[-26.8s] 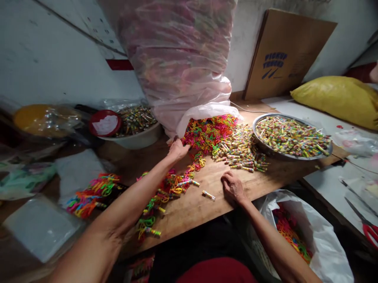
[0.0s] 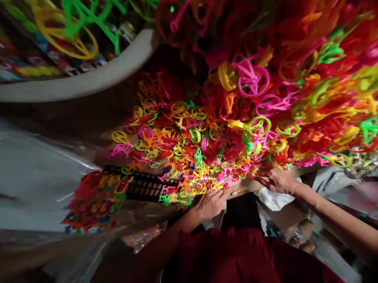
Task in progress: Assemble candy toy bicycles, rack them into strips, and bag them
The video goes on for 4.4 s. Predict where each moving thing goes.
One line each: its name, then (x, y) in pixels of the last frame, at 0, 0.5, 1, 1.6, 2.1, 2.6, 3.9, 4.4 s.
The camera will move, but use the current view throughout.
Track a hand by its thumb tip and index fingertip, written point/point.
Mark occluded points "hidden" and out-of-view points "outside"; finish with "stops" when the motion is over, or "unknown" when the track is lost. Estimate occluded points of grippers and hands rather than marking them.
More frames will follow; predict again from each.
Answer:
black plastic rack with toy bicycles: (130, 187) (130, 187) (130, 187) (130, 187) (153, 182) (161, 193) (162, 184) (178, 194)
green and yellow candy toy bicycle: hidden hidden (188, 211) (188, 211) (188, 211) (188, 211) (191, 206) (188, 201)
green candy toy bicycle: hidden hidden (194, 213) (194, 213) (194, 213) (217, 217) hidden hidden
left hand: (223, 201)/(232, 195) (225, 196)/(230, 190) (229, 197)/(233, 190) (163, 231)/(162, 231) (160, 202)/(152, 197) (189, 202)/(175, 205) (138, 210)/(128, 196) (162, 216)/(157, 202)

